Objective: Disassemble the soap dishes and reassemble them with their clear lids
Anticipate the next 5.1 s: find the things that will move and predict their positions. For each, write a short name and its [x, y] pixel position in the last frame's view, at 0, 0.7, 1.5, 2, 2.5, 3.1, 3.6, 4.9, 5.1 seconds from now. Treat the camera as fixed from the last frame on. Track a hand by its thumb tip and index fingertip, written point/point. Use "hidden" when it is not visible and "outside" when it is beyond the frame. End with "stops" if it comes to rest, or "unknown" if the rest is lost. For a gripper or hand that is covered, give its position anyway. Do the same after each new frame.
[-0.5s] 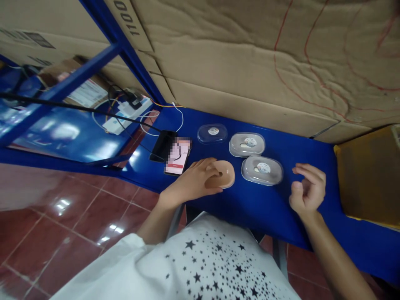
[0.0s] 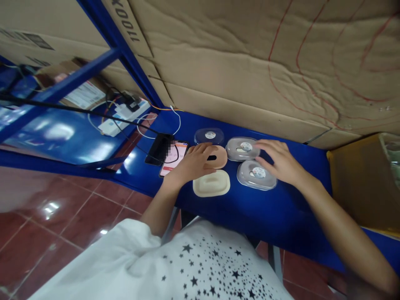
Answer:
gray slotted soap tray: [243, 150] [243, 152] [241, 153] [241, 152] [241, 152] [242, 157] [256, 142] [240, 154] [240, 154]
gray slotted soap tray: [257, 176] [257, 176] [257, 176] [257, 176] [273, 174] [273, 164] [273, 164] [273, 164] [283, 169]
cream soap dish base: hidden hidden hidden hidden hidden hidden [249, 168] [246, 180] [246, 180]
clear lid with sticker: [244, 148] [247, 136] [233, 134] stops
clear lid with sticker: [258, 174] [258, 174] [258, 174] [258, 174] [273, 172] [274, 162] [274, 162] [274, 162] [285, 168]
left hand: [213, 168]/[218, 150] [232, 164]/[235, 154] [230, 168]/[234, 164] [231, 165]/[233, 163] [230, 166]/[232, 162] [234, 171]/[238, 166] [238, 182]/[242, 172] [235, 191]/[238, 188] [234, 185]/[237, 183]
right hand: [257, 159]/[251, 147] [243, 148]/[234, 131] [235, 145]/[228, 133] [244, 168]/[238, 154] [269, 186]/[257, 173] [251, 171]/[239, 163] [259, 156]/[253, 147] [287, 191]/[292, 163] [291, 193]/[294, 166]

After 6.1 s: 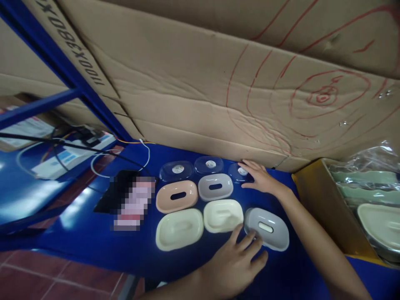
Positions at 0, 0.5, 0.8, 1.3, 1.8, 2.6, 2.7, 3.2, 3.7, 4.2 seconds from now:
gray slotted soap tray: [267, 228] [265, 228] [267, 227] [269, 218] [253, 195] [269, 207] stops
clear lid with sticker: [176, 171] [176, 171] [176, 171] [176, 171] [176, 171] [176, 171] [177, 169] [178, 172] [185, 169] [204, 165]
clear lid with sticker: [242, 172] [242, 172] [242, 172] [242, 172] [242, 172] [241, 173] [240, 170] [244, 172] [247, 173] [263, 182]
left hand: [260, 269]/[266, 254] [228, 244]/[237, 240] [227, 247]/[234, 245] [223, 243]/[231, 241] [207, 221]/[215, 210] [199, 182]/[193, 166] [200, 182]/[194, 166] [206, 188]/[198, 171] [212, 186]/[209, 170] [223, 187]/[225, 172]
right hand: [244, 184]/[240, 164] [269, 254]/[262, 228] [279, 253]/[267, 232] [279, 241]/[269, 225] [262, 211]/[255, 202] [238, 180]/[236, 166] [229, 177]/[229, 164] [224, 182]/[223, 168] [227, 183]/[227, 170] [244, 185]/[243, 176]

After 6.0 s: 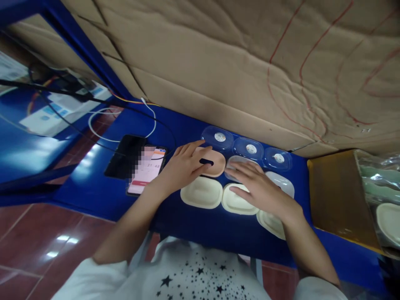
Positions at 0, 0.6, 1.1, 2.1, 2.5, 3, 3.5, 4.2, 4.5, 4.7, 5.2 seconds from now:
peach slotted soap tray: [207, 162] [194, 164] [190, 185] [191, 187] [194, 188] [192, 189] [192, 187] [195, 185] [198, 182] [197, 167] [197, 164]
cream soap dish base: [201, 193] [198, 189] [192, 191] [198, 187] [200, 188] [197, 187] hidden hidden hidden hidden hidden
clear lid with sticker: [218, 138] [218, 138] [218, 138] [218, 138] [218, 138] [211, 146] [197, 184] [197, 183] [200, 180] [198, 165] [197, 163]
left hand: [208, 166]/[211, 150] [188, 202]/[194, 186] [185, 196]/[182, 177] [186, 200]/[194, 192] [189, 201]/[194, 192] [188, 199]/[191, 185] [186, 198]/[178, 177] [186, 197]/[186, 182] [189, 194]/[191, 183] [191, 183]/[194, 170] [228, 208]/[229, 199]
right hand: [232, 186]/[223, 169] [208, 172]/[203, 149] [208, 199]/[203, 173] [207, 202]/[192, 186] [207, 190]/[198, 169] [211, 158]/[212, 142] [202, 202]/[202, 182] [198, 202]/[194, 180] [219, 193]/[214, 171] [242, 182]/[242, 162] [249, 188]/[253, 168]

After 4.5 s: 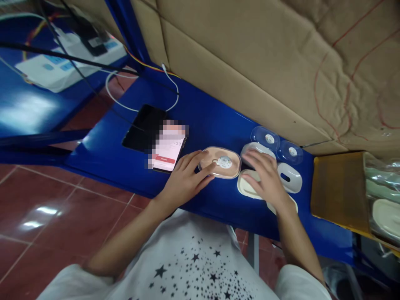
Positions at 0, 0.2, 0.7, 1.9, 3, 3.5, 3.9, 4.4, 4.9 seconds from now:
peach slotted soap tray: [220, 163] [220, 148] [225, 132] stops
gray slotted soap tray: [258, 155] [259, 157] [266, 160] [249, 178] [246, 176] [246, 177] [251, 163] [257, 148] [257, 148]
cream soap dish base: [283, 206] [283, 206] [283, 206] [283, 206] [283, 206] [283, 206] [283, 206] [283, 206] [274, 195]
clear lid with sticker: [221, 162] [221, 146] [226, 131] stops
clear lid with sticker: [266, 139] [266, 139] [266, 139] [266, 139] [246, 175] [246, 175] [251, 161] [257, 146] [257, 146]
left hand: [210, 174]/[216, 163] [215, 162]/[220, 150] [242, 191]/[244, 183] [237, 187]/[240, 178] [238, 187]/[237, 162] [238, 187]/[241, 163] [227, 170]/[226, 153] [244, 172]/[248, 159] [251, 204]/[260, 193]
right hand: [241, 176]/[240, 154] [260, 168]/[263, 150] [265, 174]/[271, 157] [266, 168]/[268, 149] [249, 192]/[253, 171] [248, 191]/[252, 171] [255, 177]/[257, 159] [294, 189]/[297, 176] [265, 201]/[275, 187]

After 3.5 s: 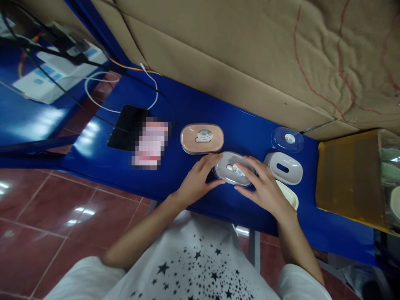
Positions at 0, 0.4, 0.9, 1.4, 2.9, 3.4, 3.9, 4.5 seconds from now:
gray slotted soap tray: [234, 169] [242, 155] [247, 138] stops
gray slotted soap tray: [283, 168] [283, 168] [284, 169] [285, 168] [248, 174] [248, 171] stops
cream soap dish base: [286, 196] [286, 196] [286, 196] [264, 187] [248, 175] [248, 171] [248, 170] hidden
clear lid with sticker: [234, 167] [242, 153] [249, 136] stops
clear lid with sticker: [288, 139] [288, 139] [288, 139] [288, 139] [288, 139] [288, 139] [283, 154] [252, 168]
left hand: [225, 181]/[223, 155] [210, 163]/[207, 146] [229, 164]/[233, 150] [242, 198]/[252, 186] [235, 184]/[249, 168] [234, 178]/[246, 165] [233, 177]/[246, 163] [234, 179]/[249, 154]
right hand: [237, 185]/[236, 163] [245, 169]/[244, 150] [290, 179]/[293, 165] [259, 194]/[269, 178] [244, 188]/[253, 167] [265, 172]/[266, 154] [275, 163]/[287, 147] [258, 186]/[263, 161]

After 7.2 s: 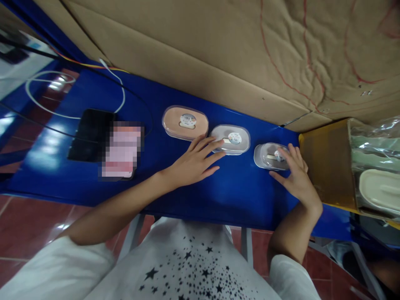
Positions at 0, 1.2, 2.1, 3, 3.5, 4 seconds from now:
peach slotted soap tray: [185, 124] [185, 124] [185, 124] [185, 124] [187, 125] [188, 148]
gray slotted soap tray: [229, 140] [222, 166] [226, 156] [226, 166] [236, 150] [236, 150]
gray slotted soap tray: [272, 157] [285, 156] stops
cream soap dish base: hidden hidden [221, 179] [211, 201] [225, 178] [230, 175]
clear lid with sticker: [186, 122] [186, 122] [186, 122] [186, 122] [188, 123] [189, 146]
clear lid with sticker: [231, 138] [242, 149] [248, 141] stops
clear lid with sticker: [273, 156] [286, 154] stops
left hand: [216, 166]/[227, 156] [212, 179]/[228, 159] [220, 174]/[223, 157] [217, 177]/[230, 162] [196, 146]/[201, 121] [189, 163]/[192, 138]
right hand: [270, 169]/[277, 148] [243, 162]/[251, 146] [251, 165]/[247, 161] [211, 205]/[211, 205] [231, 182]/[222, 182] [224, 188]/[218, 188]

